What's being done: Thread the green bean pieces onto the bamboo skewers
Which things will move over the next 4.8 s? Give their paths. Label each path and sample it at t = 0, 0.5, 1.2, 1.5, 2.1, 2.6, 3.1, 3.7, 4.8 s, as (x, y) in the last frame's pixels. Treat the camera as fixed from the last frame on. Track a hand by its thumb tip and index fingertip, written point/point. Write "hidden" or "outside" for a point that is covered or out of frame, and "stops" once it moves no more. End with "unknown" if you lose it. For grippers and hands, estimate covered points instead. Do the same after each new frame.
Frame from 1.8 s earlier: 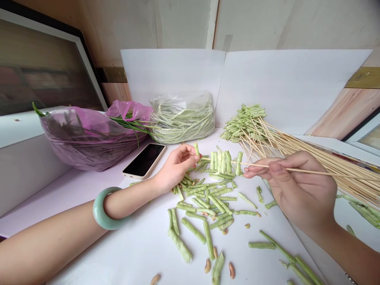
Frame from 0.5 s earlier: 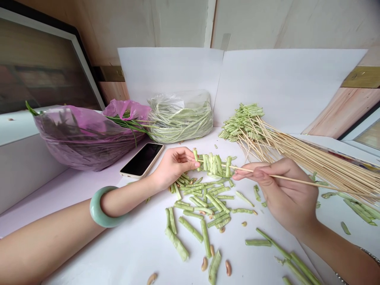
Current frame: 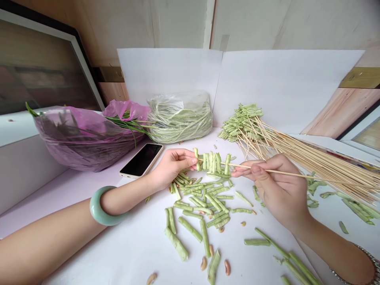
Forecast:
bamboo skewer with green beans: (249, 168) (249, 169) (249, 168) (265, 155) (255, 162) (253, 164) (249, 170) (249, 168) (244, 164)
green bean piece: (197, 158) (198, 166) (199, 163) (217, 150) (208, 159) (205, 159) (203, 161) stops
left hand: (200, 162)/(198, 160) (203, 170)/(199, 171) (200, 164)/(199, 165) (191, 163)/(194, 164) (193, 162)/(197, 158) (201, 162)/(200, 156) (201, 165)/(197, 160) (200, 166)/(196, 161) (198, 164)/(195, 160)
right hand: (254, 168)/(258, 173) (250, 168)/(255, 173) (249, 166)/(255, 172) (271, 154)/(279, 159) (257, 161)/(264, 167) (256, 164)/(260, 167) (255, 172)/(262, 177) (252, 167)/(257, 171) (246, 162)/(252, 167)

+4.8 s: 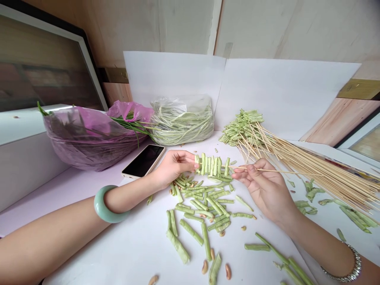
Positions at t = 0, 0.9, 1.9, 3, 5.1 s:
bamboo skewer with green beans: (246, 169) (245, 165) (248, 166) (242, 170) (264, 120)
green bean piece: (204, 164) (213, 159) (214, 164) (206, 172) hidden
green bean piece: (197, 162) (210, 159) (211, 164) (203, 171) hidden
green bean piece: hidden (193, 159) (208, 161) (200, 167) hidden
left hand: (201, 168)/(198, 163) (197, 165)/(196, 155) (201, 177)/(212, 163) (207, 169)/(199, 161) (189, 161)/(191, 151)
right hand: (248, 167)/(254, 172) (249, 162)/(254, 167) (248, 161)/(253, 170) (244, 164)/(247, 176) (258, 120)/(259, 125)

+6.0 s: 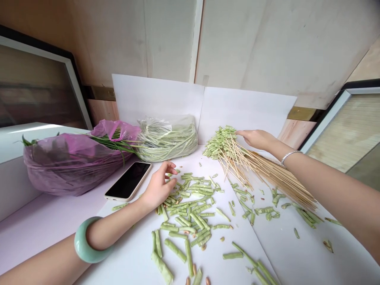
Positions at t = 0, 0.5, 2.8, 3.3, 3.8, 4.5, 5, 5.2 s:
bamboo skewer: hidden hidden hidden hidden (263, 178) (251, 169) (244, 159) (243, 178)
left hand: (175, 179)/(175, 169) (179, 182)/(181, 171) (179, 183)/(180, 173) (178, 182)/(179, 172) (176, 182)/(178, 173) (181, 189)/(187, 182) (198, 207)/(206, 196) (197, 203)/(206, 196)

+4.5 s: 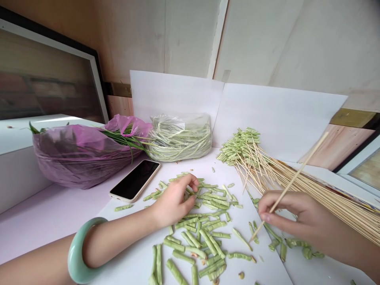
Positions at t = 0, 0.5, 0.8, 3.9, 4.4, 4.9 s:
bamboo skewer: (289, 187) (279, 172) (275, 196) hidden hidden (256, 217)
long curved green bean piece: hidden hidden hidden (205, 205) (205, 216) (218, 213)
left hand: (191, 197)/(199, 190) (211, 224)/(221, 210) (210, 219)/(221, 211) (210, 214)/(206, 205) (211, 225)/(209, 219) (207, 205)/(206, 197)
right hand: (259, 211)/(264, 222) (240, 187)/(238, 198) (239, 199)/(234, 206) unknown

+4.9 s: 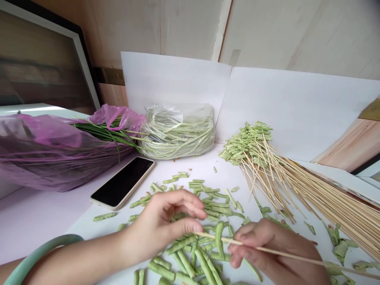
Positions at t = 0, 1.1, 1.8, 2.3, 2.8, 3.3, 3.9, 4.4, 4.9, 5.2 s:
bamboo skewer: (273, 252) (274, 230) (270, 239) (269, 248) (269, 257) (268, 267) (275, 245) stops
long curved green bean piece: (219, 237) (230, 221) (233, 224) (227, 231) (221, 238) (215, 245) (228, 228) (228, 230) (235, 225) (235, 226)
pale wide green bean piece: hidden (192, 206) (194, 205) (195, 214) (205, 240) (207, 234) (221, 225) (221, 226) (228, 218) (228, 218)
left hand: (204, 226)/(204, 212) (188, 207)/(196, 210) (198, 207)/(196, 200) (201, 221)/(197, 209) (208, 257)/(206, 241) (209, 248)/(204, 231) (178, 204)/(193, 204) (172, 201)/(176, 206) (195, 205)/(190, 206) (197, 210)/(194, 209)
right hand: (243, 240)/(250, 250) (253, 227)/(255, 235) (259, 233)/(263, 246) unknown

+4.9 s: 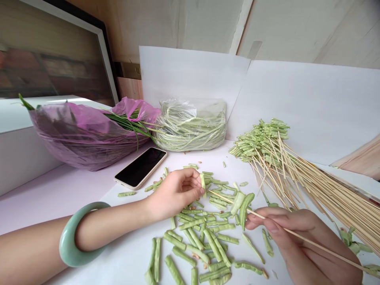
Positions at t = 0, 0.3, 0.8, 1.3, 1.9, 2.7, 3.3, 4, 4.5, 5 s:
bamboo skewer: (282, 229) (281, 229) (280, 231) (281, 244) (282, 224) (287, 228) (289, 231) (282, 236) (281, 236) (279, 238)
long curved green bean piece: (243, 210) (243, 211) (242, 213) (232, 221) (237, 208) (240, 212) (239, 213) (242, 215) stops
pale wide green bean piece: (237, 203) (237, 204) (235, 206) (225, 215) (231, 204) (234, 207) (233, 208) stops
green bean piece: (203, 184) (205, 189) (207, 193) (212, 208) (224, 203) (228, 205) stops
left hand: (207, 190)/(201, 191) (208, 194)/(205, 193) (212, 195)/(209, 197) (215, 214)/(216, 211) (196, 181)/(204, 182) (167, 175)/(184, 174) (191, 173)/(192, 170) (214, 191)/(210, 187) (213, 198)/(210, 187) (212, 202)/(209, 194)
right hand: (271, 225)/(275, 231) (272, 225)/(278, 230) (269, 230)/(276, 237) (258, 236)/(262, 244) (258, 216)/(261, 224) (263, 219)/(264, 227) (262, 220)/(264, 228) (268, 231)/(273, 239) (269, 230)/(272, 237) (268, 234)/(272, 240)

